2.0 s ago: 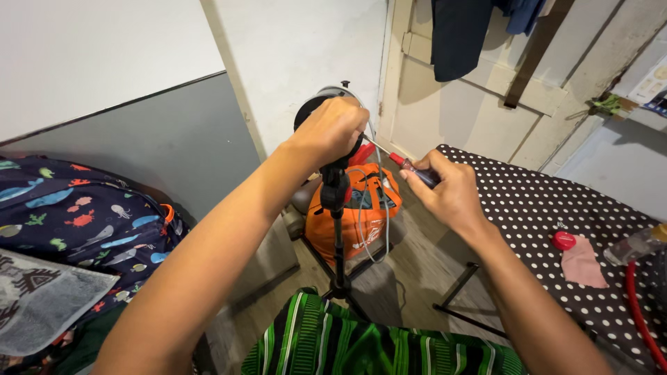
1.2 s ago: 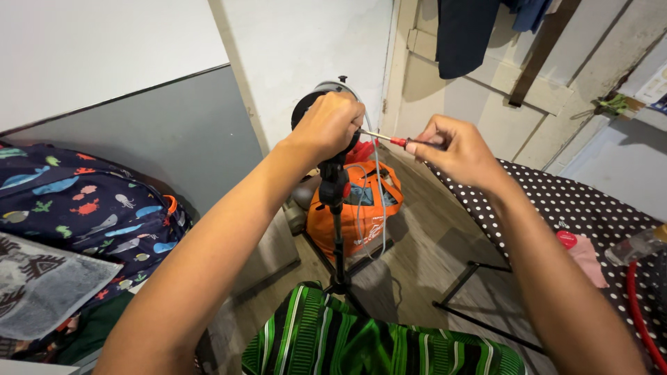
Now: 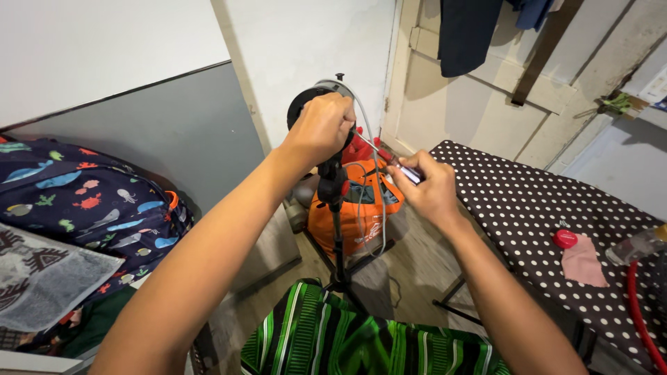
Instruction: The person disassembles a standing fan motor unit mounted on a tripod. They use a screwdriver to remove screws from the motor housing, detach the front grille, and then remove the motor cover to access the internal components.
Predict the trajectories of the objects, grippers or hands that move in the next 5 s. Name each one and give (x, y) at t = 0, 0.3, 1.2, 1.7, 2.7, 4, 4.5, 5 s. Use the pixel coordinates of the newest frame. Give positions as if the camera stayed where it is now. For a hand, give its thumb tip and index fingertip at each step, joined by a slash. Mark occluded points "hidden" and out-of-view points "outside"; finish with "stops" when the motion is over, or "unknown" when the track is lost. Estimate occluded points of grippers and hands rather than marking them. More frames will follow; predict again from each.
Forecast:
red and dark blue screwdriver: (397, 166) (390, 167) (378, 162) (373, 166) (380, 170) (528, 207) (522, 211) (522, 211)
black fan motor on stand: (320, 117) (321, 116) (305, 119) (302, 121) (304, 125) (316, 124) (319, 127) (303, 133)
left hand: (345, 117)/(346, 119) (348, 120)/(348, 120) (333, 130)/(335, 128) (326, 136)/(324, 132) (332, 139)/(330, 137) (327, 160)/(328, 105) (331, 172)/(328, 113) (328, 156)/(243, 122)
right hand: (392, 169)/(404, 166) (387, 176)/(401, 169) (376, 170)/(386, 166) (373, 175)/(387, 170) (380, 176)/(392, 167) (523, 217)/(540, 208) (382, 168)/(394, 120) (336, 155)/(314, 97)

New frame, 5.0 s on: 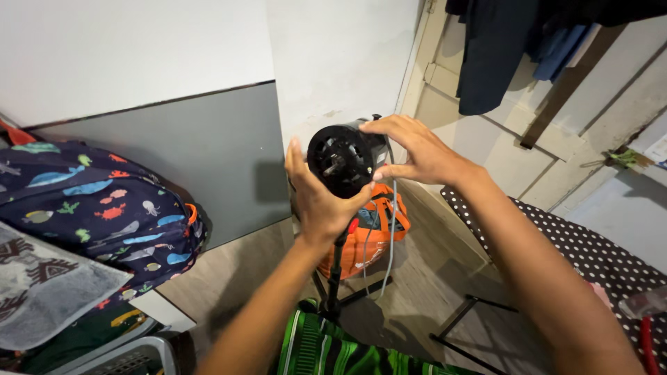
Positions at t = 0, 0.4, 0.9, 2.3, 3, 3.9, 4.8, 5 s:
left hand: (369, 183)/(293, 142) (373, 174)/(315, 147) (367, 173)/(318, 149) (367, 173)/(303, 157) (368, 172)/(308, 149) (357, 174)/(324, 171) (350, 172)/(330, 167) (349, 174)/(323, 169)
right hand: (375, 183)/(361, 125) (372, 176)/(354, 120) (369, 172)/(352, 118) (368, 171)/(358, 118) (367, 169)/(341, 115) (355, 165)/(348, 116) (363, 169)/(355, 120) (361, 174)/(355, 125)

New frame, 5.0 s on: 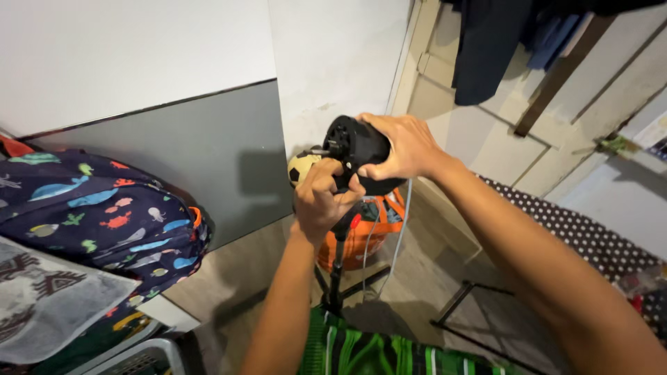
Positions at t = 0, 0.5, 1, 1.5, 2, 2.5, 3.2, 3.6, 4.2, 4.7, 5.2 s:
red and dark blue screwdriver: (544, 242) (544, 242) (544, 242) (544, 242) (544, 242) (544, 242) (544, 242) (544, 242) (547, 237) (555, 227) (457, 228)
black fan motor on stand: (359, 152) (352, 161) (355, 157) (360, 163) (360, 161) (363, 163) (363, 155) (348, 156) (365, 158) (391, 157) (393, 162)
small silver screw: (349, 165) (349, 165) (349, 165) (398, 178) (398, 171) (403, 183) hidden hidden hidden hidden hidden
left hand: (358, 174)/(334, 172) (367, 194)/(338, 185) (332, 172)/(325, 158) (345, 180)/(326, 163) (346, 178)/(325, 165) (347, 180)/(328, 162) (349, 176)/(327, 160) (363, 201)/(351, 175) (390, 198)/(375, 183) (420, 194)/(381, 168) (414, 206)/(393, 181)
right hand: (368, 173)/(359, 124) (378, 190)/(390, 140) (363, 194)/(387, 169) (391, 179)/(399, 165) (397, 164)/(407, 171) (404, 178)/(409, 178) (498, 201)/(503, 202) (549, 244)/(553, 242) (541, 248)/(557, 240) (552, 238)/(560, 233) (460, 247)/(461, 235)

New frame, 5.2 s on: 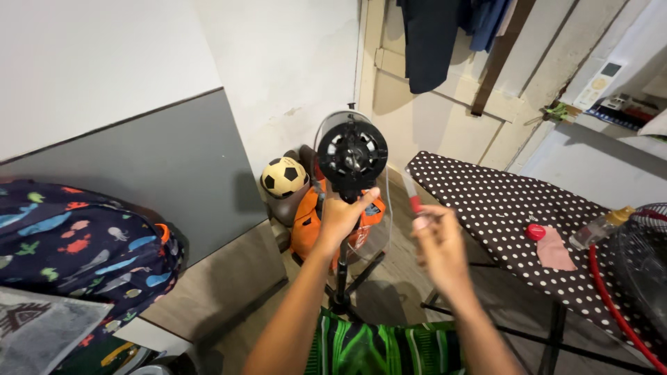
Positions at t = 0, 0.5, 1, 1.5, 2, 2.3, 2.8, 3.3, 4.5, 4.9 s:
red and dark blue screwdriver: (417, 206) (332, 214) (336, 210) (334, 204) (334, 213) (334, 210) (338, 206) (345, 210) (401, 183) (408, 163)
left hand: (375, 191)/(355, 170) (308, 139)/(312, 134) (320, 142)/(316, 147) (330, 142)/(323, 150) (328, 142)/(323, 148) (329, 140)/(324, 147) (336, 136)/(325, 148) (337, 133)/(324, 142) (355, 187)/(373, 144) (356, 188)/(370, 152)
right hand: (421, 223)/(422, 213) (337, 222)/(337, 207) (335, 221)/(336, 205) (332, 211)/(336, 205) (326, 219)/(335, 205) (328, 217)/(336, 205) (331, 215)/(337, 200) (339, 219)/(347, 204) (399, 186)/(395, 176) (395, 168)/(401, 168)

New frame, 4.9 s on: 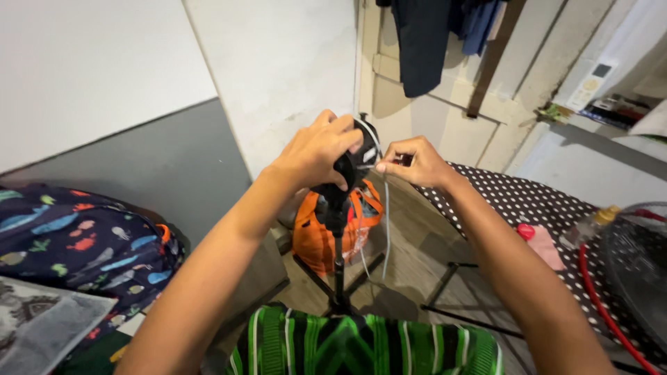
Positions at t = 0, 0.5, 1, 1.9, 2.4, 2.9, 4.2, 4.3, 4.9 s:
red and dark blue screwdriver: (394, 162) (385, 163) (393, 163) (385, 177) (382, 179) (386, 180) (397, 133) (404, 182) (362, 221)
left hand: (342, 187)/(352, 151) (340, 188)/(350, 154) (343, 185)/(352, 155) (356, 175)/(341, 151) (362, 173)/(318, 136) (370, 176)/(322, 139) (366, 154)/(324, 138) (365, 140)/(325, 131) (329, 167)/(310, 139)
right hand: (381, 168)/(387, 168) (367, 170)/(379, 167) (372, 168)/(394, 162) (363, 174)/(390, 178) (367, 177)/(389, 181) (380, 182)/(394, 181) (383, 135)/(390, 136) (409, 177)/(402, 189) (360, 223)/(360, 218)

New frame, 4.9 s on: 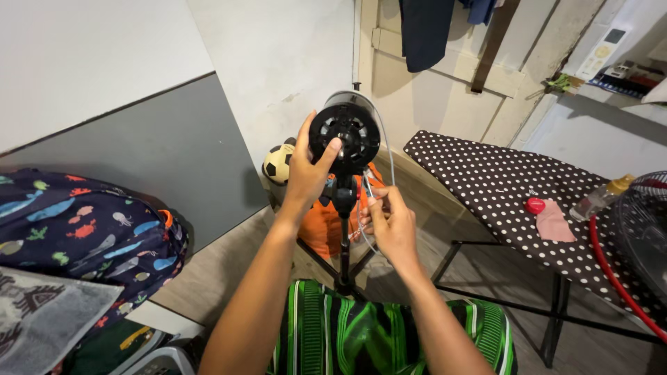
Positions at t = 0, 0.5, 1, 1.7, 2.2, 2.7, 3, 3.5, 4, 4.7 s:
red and dark blue screwdriver: (371, 198) (380, 190) (384, 187) (380, 185) (388, 179) (378, 181) (379, 181) (381, 178) stops
left hand: (337, 142)/(315, 113) (348, 131)/(318, 112) (350, 130)/(320, 111) (322, 154)/(306, 146) (317, 167)/(360, 156) (319, 157)/(366, 155) (320, 160)/(368, 156) (320, 157)/(365, 155) (316, 159)/(362, 157) (316, 161)/(358, 158)
right hand: (370, 200)/(369, 195) (379, 188)/(381, 183) (385, 185)/(382, 175) (375, 184)/(375, 176) (385, 178)/(383, 170) (381, 186)/(378, 180) (382, 184)/(378, 180) (382, 180)/(382, 172) stops

